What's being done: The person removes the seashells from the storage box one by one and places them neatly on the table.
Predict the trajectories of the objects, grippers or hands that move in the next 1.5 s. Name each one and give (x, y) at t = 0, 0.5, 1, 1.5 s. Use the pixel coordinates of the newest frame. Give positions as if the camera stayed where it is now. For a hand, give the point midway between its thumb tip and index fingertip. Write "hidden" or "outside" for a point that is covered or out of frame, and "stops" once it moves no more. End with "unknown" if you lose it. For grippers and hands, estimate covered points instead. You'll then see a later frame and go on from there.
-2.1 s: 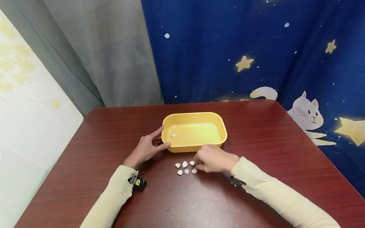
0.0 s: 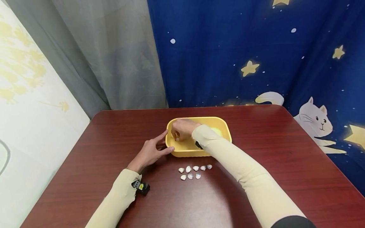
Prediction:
small white seashell: hidden hidden (182, 134) (190, 138)
right hand: (173, 139) (174, 140) (178, 135) (187, 140)

